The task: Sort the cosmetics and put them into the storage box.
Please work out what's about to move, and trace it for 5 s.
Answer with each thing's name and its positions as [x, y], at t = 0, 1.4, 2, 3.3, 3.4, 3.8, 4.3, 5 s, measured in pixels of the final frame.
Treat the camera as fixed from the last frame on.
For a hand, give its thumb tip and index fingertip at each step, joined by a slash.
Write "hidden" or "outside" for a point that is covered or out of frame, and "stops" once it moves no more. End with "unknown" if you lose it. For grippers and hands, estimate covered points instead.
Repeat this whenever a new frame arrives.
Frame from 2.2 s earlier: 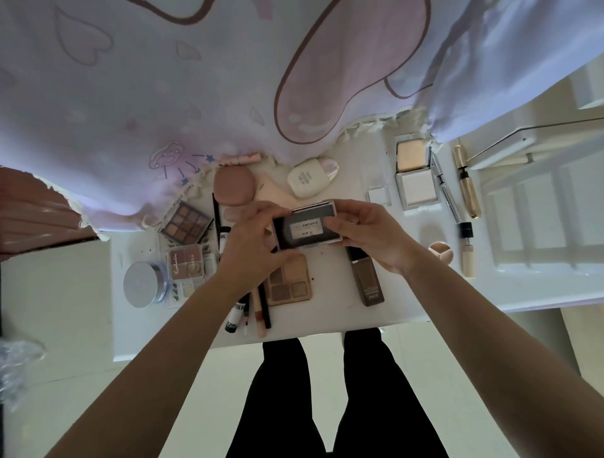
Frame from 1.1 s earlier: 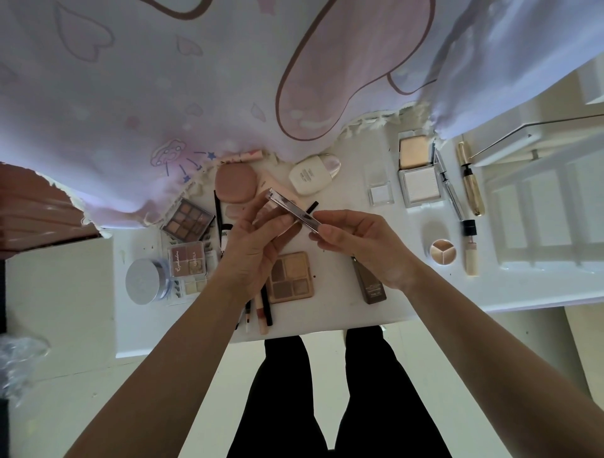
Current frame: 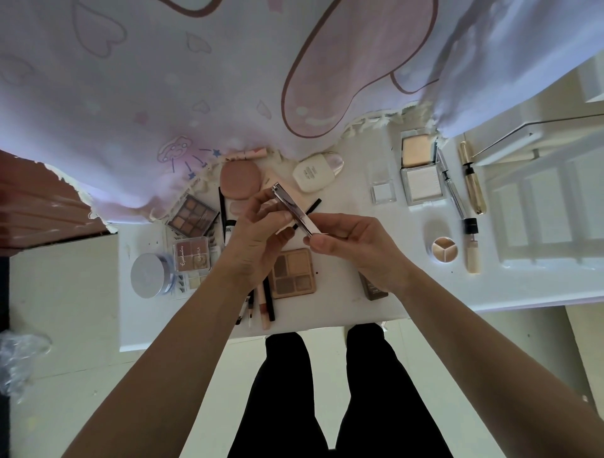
black mirrored powder compact: [296, 211] [323, 210] [307, 207] [309, 198] [311, 197] [338, 189] [354, 205] [386, 208]
brown foundation bottle with black cap: [371, 277] [371, 277] [371, 277] [367, 260] [362, 263] [351, 275] stops
white oval bottle: [313, 174] [313, 174] [313, 174] [313, 174] [313, 174] [313, 174] [313, 174] [323, 166]
left hand: [295, 220]/[286, 196] [299, 203]/[291, 183] [299, 202]/[292, 191] [283, 209]/[289, 198] [283, 208]/[290, 197] [313, 200]/[314, 190] [326, 213]/[329, 192] [320, 194]/[333, 164]
right hand: [316, 242]/[312, 220] [326, 222]/[331, 201] [331, 207]/[309, 198] [349, 257]/[364, 229] [342, 262]/[355, 234] [372, 221]/[368, 209] [383, 232]/[382, 221] [422, 228]/[413, 224]

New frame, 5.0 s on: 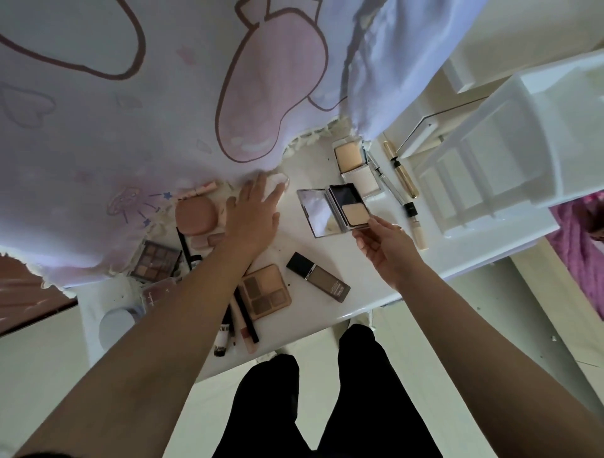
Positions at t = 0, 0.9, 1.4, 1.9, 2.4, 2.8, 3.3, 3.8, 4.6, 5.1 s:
black mirrored powder compact: [334, 210] [293, 183] [293, 182] [298, 174] [301, 179] stops
white oval bottle: [270, 186] [241, 221] [239, 222] [240, 224] [242, 228] [203, 224] [233, 245] [249, 255] [248, 254] [254, 252]
shiny rose-gold bottle cap: [281, 180] [252, 211] [246, 209] [244, 209] [244, 209] [202, 202] [253, 229] [274, 244] [272, 245] [278, 244]
left hand: [274, 212]/[279, 183] [251, 244]/[251, 216] [256, 241]/[247, 214] [257, 241]/[247, 214] [257, 241]/[234, 215] [224, 228]/[193, 218] [251, 263]/[225, 227] [235, 237]/[247, 236] [216, 229]/[237, 241] [223, 223]/[243, 236]
right hand: [369, 220]/[362, 219] [322, 192]/[328, 187] [289, 207]/[312, 184] [292, 198]/[298, 194] [301, 211]/[303, 200] [272, 232]/[264, 212] [274, 217]/[268, 225] [270, 245]/[265, 243] [274, 253]/[274, 234] [277, 236]/[272, 241]

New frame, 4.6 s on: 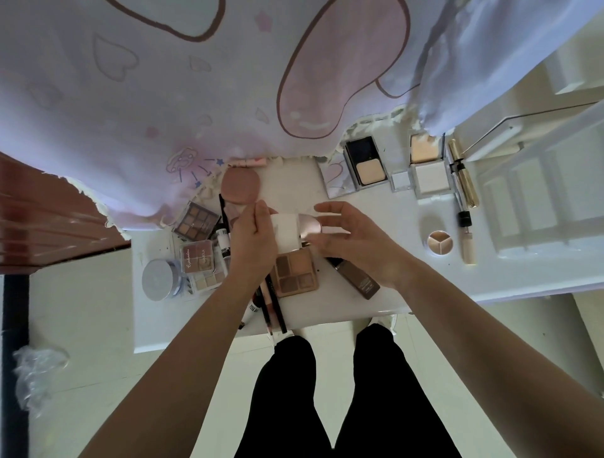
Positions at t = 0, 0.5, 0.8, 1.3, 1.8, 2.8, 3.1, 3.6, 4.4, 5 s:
white oval bottle: [285, 232] [291, 231] [291, 228] [287, 214] [294, 192] [297, 182] stops
shiny rose-gold bottle cap: [310, 228] [316, 228] [316, 225] [331, 216] [349, 205] [308, 205] stops
peach flat bottle: [257, 231] [257, 231] [257, 231] [257, 231] [257, 231] [257, 231] [257, 231] [255, 217] [267, 224] [264, 221]
peach bottle cap: hidden hidden hidden hidden hidden hidden [267, 248] [280, 238] [304, 221] [302, 212]
left hand: [259, 202]/[277, 217] [267, 197]/[283, 213] [263, 195]/[281, 211] [272, 199]/[285, 201] [297, 189]/[282, 190] [275, 176]/[270, 186] [229, 239]/[218, 233] [226, 237]/[212, 234] [269, 212]/[262, 223] [266, 210]/[261, 221]
right hand: [310, 236]/[314, 218] [317, 220]/[310, 223] [318, 235]/[312, 214] [333, 215]/[325, 207] [349, 205]/[356, 195] [314, 203]/[326, 190] [292, 225]/[295, 215] [269, 237]/[281, 213] [311, 229]/[297, 216] [309, 214]/[300, 204]

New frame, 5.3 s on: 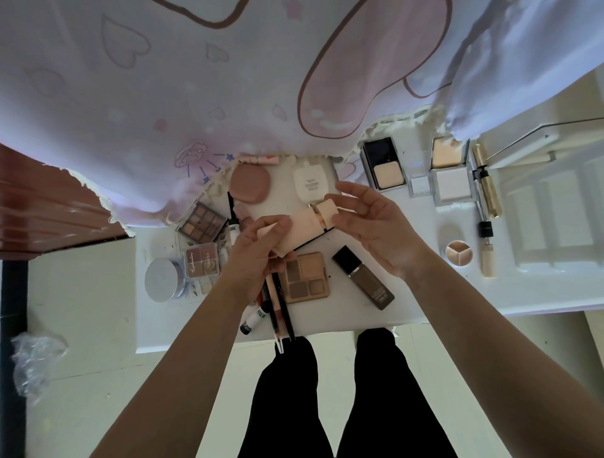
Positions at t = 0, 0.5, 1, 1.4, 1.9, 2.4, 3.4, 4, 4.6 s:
brown foundation bottle with black cap: [363, 277] [363, 277] [363, 277] [363, 277] [363, 277] [363, 277] [363, 277] [363, 277] [351, 253]
peach flat bottle: [297, 230] [304, 227] [312, 226] [347, 235] [409, 243] [414, 243] [400, 227] stops
peach bottle cap: [327, 212] [332, 211] [341, 208] [371, 210] [427, 213] [440, 208] [422, 220] stops
small white tube with black cap: [254, 319] [254, 319] [254, 319] hidden hidden hidden hidden hidden [243, 333]
thin black pencil with clear cap: [272, 314] hidden hidden hidden hidden hidden hidden hidden [251, 310]
left hand: [289, 221]/[291, 221] [292, 219]/[301, 216] [296, 219]/[305, 216] [330, 228]/[340, 226] [396, 238]/[400, 230] [405, 240]/[405, 234] [391, 225]/[382, 224] [293, 255]/[288, 245] [248, 248]/[247, 247]
right hand: [335, 222]/[333, 192] [341, 207]/[330, 194] [347, 207]/[343, 188] [379, 207]/[372, 199] [434, 213]/[433, 204] [449, 208]/[443, 196] [436, 220]/[429, 222] [353, 242]/[362, 221] [341, 245]/[346, 217]

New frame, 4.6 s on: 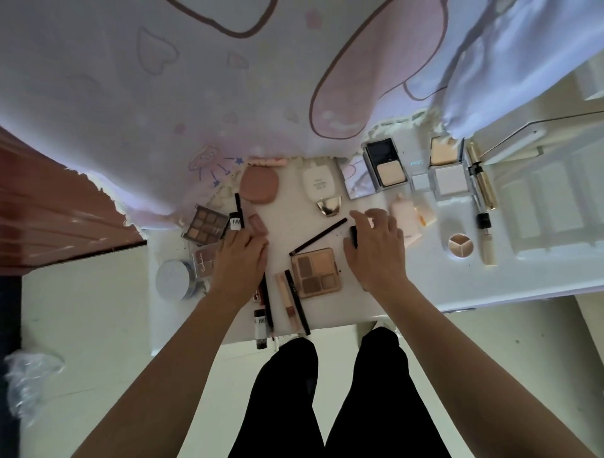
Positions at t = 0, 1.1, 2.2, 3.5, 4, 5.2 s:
brown foundation bottle with black cap: [360, 247] [368, 259] [368, 259] [368, 259] [368, 259] [338, 253]
slim black eyebrow pencil: [318, 237] [286, 238] [336, 237] [374, 226] [322, 201] [357, 234]
black pencil cap: hidden hidden [373, 250] [407, 240] [430, 235] [427, 263]
thin black pencil with clear cap: [267, 305] [282, 306] stops
left hand: [261, 246]/[259, 246] [261, 224]/[274, 234] [312, 222]/[318, 223] [356, 208]/[356, 213] [312, 187]/[319, 197] [357, 230]/[356, 230]
right hand: [350, 240]/[354, 214] [300, 240]/[295, 240] [365, 227]/[353, 250] [412, 233]/[401, 246] [437, 242]/[440, 237] [432, 267]/[431, 261]

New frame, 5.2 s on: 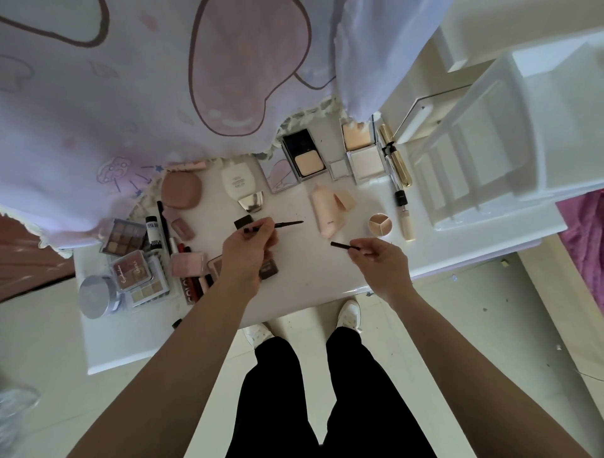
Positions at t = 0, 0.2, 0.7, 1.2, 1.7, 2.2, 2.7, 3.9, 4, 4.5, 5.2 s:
slim black eyebrow pencil: [271, 227] [302, 238] [311, 239] [312, 241] [328, 249] [301, 235] [307, 225] [305, 219] stops
black pencil cap: [342, 246] [352, 241] [358, 230] [358, 232] [352, 234] [298, 211] [300, 204] [301, 194] stops
tan eyeshadow palette: [226, 272] [226, 272] [226, 272] [226, 272] [226, 272] [226, 272] [226, 272] [226, 272] [226, 272] [226, 272] [218, 255]
small pink blush case: [188, 264] [188, 264] [188, 264] [188, 264] [188, 264] [188, 264] [188, 264] [188, 264] [188, 264] [188, 264] [178, 238]
thick black makeup pen: [221, 307] [221, 307] [221, 307] [221, 307] [221, 307] [221, 307] [221, 307] [221, 307] [221, 307] [206, 308] [207, 305]
thin black pencil with clear cap: hidden hidden hidden hidden hidden [206, 305] [206, 305] hidden hidden [198, 310] [188, 299]
slim peach concealer tube: hidden hidden hidden hidden hidden [211, 303] [211, 303] [211, 303] [211, 303] [211, 303] [198, 279]
left hand: [272, 223]/[272, 223] [298, 239]/[299, 237] [303, 240]/[306, 239] [303, 242]/[307, 240] [311, 257]/[317, 250] [304, 247]/[309, 241] [312, 231]/[303, 229] [217, 271]/[198, 255] [213, 288]/[184, 270] [207, 319]/[181, 305] [195, 293]/[163, 277]
right hand: [352, 249]/[350, 243] [365, 243]/[362, 240] [374, 229]/[366, 226] [373, 227]/[361, 225] [362, 224]/[351, 223] [342, 210]/[336, 203] [350, 236]/[344, 229] [290, 242]/[288, 226] [260, 259]/[255, 238] [216, 304]/[226, 294] [218, 314]/[219, 281]

